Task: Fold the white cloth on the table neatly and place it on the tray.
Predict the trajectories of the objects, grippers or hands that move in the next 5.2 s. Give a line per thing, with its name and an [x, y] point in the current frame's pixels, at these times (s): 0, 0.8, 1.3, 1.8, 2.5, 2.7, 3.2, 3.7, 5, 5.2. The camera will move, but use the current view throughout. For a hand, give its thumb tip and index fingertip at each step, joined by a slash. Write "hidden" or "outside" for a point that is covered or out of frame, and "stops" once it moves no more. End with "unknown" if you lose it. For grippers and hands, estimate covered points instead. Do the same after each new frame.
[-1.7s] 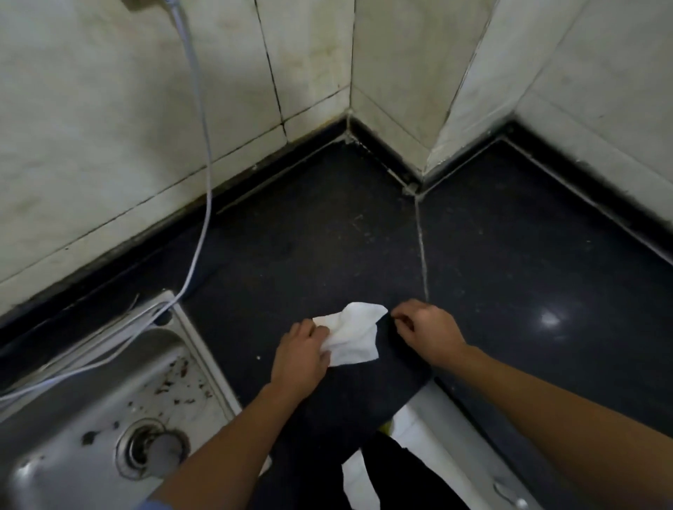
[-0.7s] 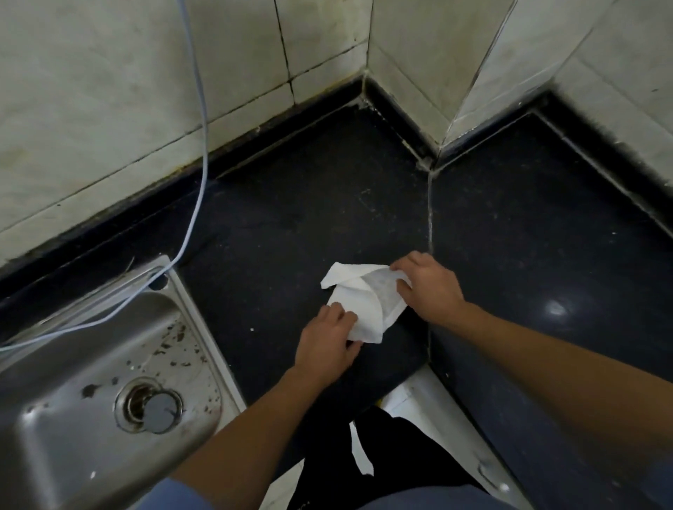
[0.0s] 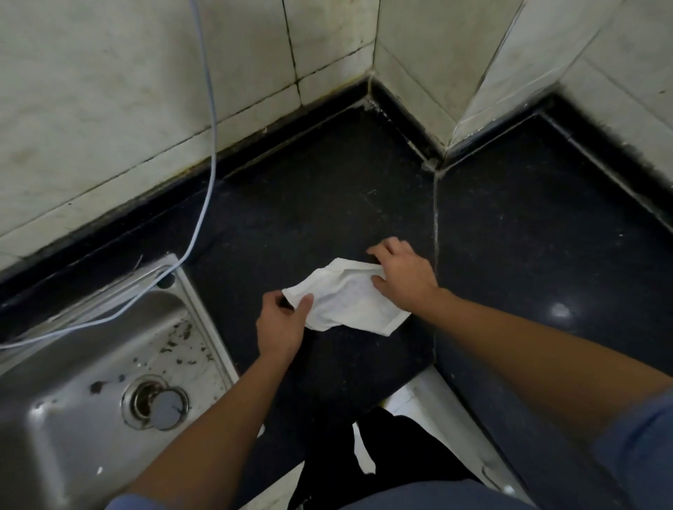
white cloth: [347, 298] [346, 280] [343, 288] [347, 286] [357, 316] [359, 304] [360, 300] [354, 307] [322, 311] [319, 312]
left hand: [304, 297]/[288, 298] [322, 290]/[317, 301] [281, 310]/[275, 303] [346, 350]/[337, 338] [302, 342]/[310, 335] [296, 292]/[303, 290] [299, 284]/[300, 280] [302, 359]/[304, 358] [251, 350]/[250, 330] [256, 339]/[256, 322]
right hand: [374, 275]/[372, 248] [385, 311]/[381, 296] [388, 317]/[384, 298] [396, 334]/[400, 331] [414, 324]/[412, 322] [403, 282]/[409, 281] [407, 272]/[413, 262] [420, 323]/[419, 322] [302, 319]/[306, 303] [296, 323]/[301, 310]

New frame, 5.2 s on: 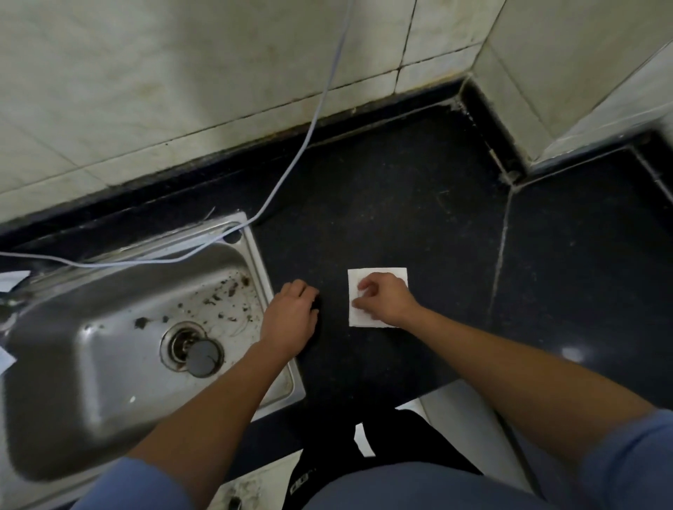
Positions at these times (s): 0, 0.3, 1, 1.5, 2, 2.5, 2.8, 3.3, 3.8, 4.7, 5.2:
white cloth: [377, 297] [382, 296] [381, 298] [378, 306] [480, 400] outside outside hidden hidden hidden hidden
left hand: [315, 309]/[315, 293] [363, 308]/[368, 281] [352, 313]/[351, 286] [298, 348]/[295, 327] [365, 321]/[370, 304] outside outside unknown
right hand: [354, 302]/[359, 291] [402, 297]/[396, 270] [405, 318]/[403, 316] [371, 295]/[375, 285] [462, 354]/[483, 356] outside outside unknown

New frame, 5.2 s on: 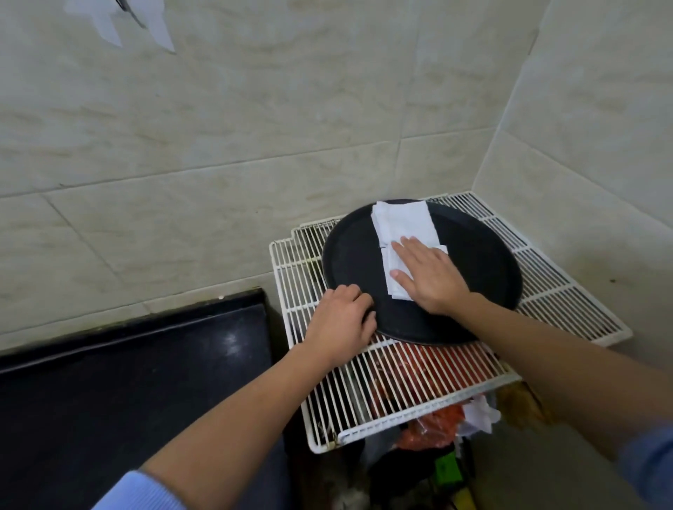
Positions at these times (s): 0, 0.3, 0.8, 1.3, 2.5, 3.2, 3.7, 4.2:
white cloth: [408, 272] [410, 274] [423, 310] hidden hidden hidden hidden hidden
left hand: [376, 310]/[373, 305] [348, 312]/[348, 301] outside unknown
right hand: [393, 270]/[395, 240] [388, 259]/[393, 234] [120, 443]/[116, 412] outside unknown

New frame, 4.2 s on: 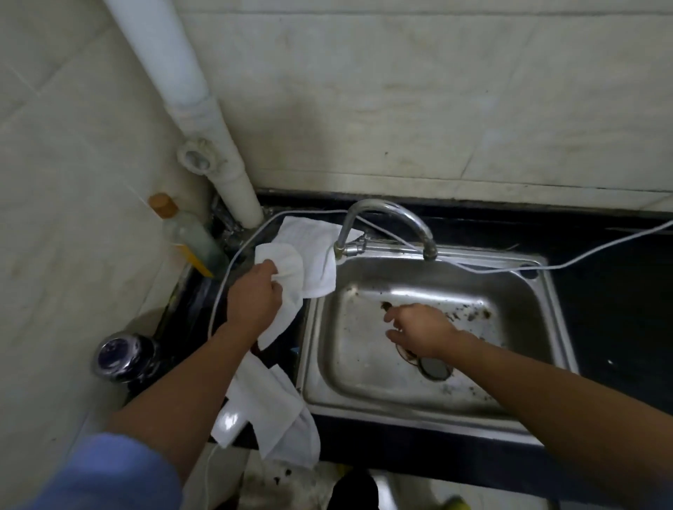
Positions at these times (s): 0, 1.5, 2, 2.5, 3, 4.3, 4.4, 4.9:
white cloth: [276, 279] outside outside outside outside outside outside [667, 380]
left hand: [271, 282]/[270, 280] outside outside/[668, 395] [657, 377]/[667, 375] [670, 366]/[656, 359] outside [660, 342]/[665, 331] outside/[667, 426]
right hand: [385, 329]/[383, 315] outside outside outside outside outside outside outside

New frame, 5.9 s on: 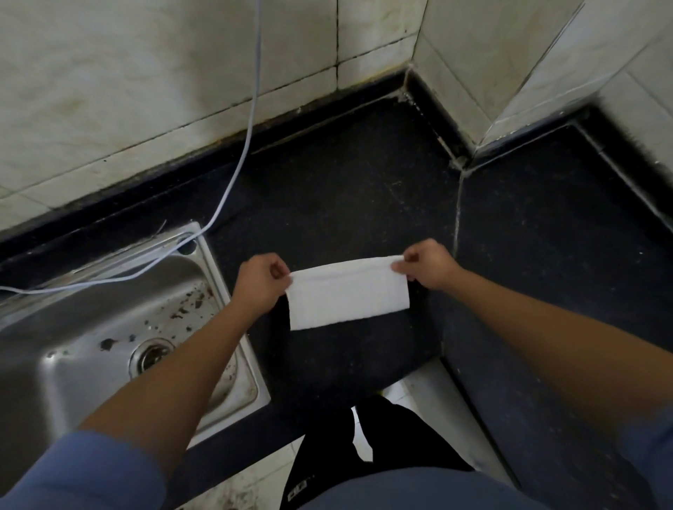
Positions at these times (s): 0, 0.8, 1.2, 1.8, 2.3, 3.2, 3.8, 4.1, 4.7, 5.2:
white cloth: [348, 292] [342, 291] [343, 292] [334, 291] [308, 298] [311, 298] [307, 308] [330, 314] outside hidden
left hand: [287, 282]/[286, 279] [292, 340]/[294, 334] [294, 328]/[297, 302] [289, 320]/[289, 300] [243, 339]/[245, 327] [293, 327]/[293, 296] [240, 388]/[237, 363] [247, 335]/[248, 318] outside/[576, 503] outside
right hand: [393, 267]/[406, 275] [380, 303]/[382, 306] [386, 280]/[402, 266] [366, 268]/[369, 266] [283, 301]/[297, 295] [330, 293]/[333, 283] [305, 293]/[311, 283] [320, 290]/[342, 285] outside unknown

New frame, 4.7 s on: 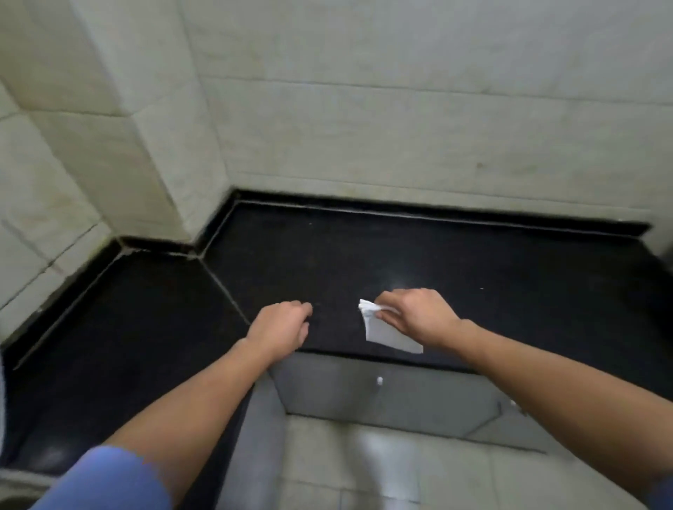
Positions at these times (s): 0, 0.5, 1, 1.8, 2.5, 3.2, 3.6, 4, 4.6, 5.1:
white cloth: [386, 328] outside outside outside outside outside outside hidden hidden hidden
left hand: [309, 319]/[309, 311] [656, 358]/[645, 349] outside outside outside outside outside [666, 278]/[652, 276] [418, 413]/[396, 403] outside
right hand: [376, 312]/[382, 307] outside outside outside outside outside outside outside [429, 320]/[407, 313] [220, 492]/[189, 493]

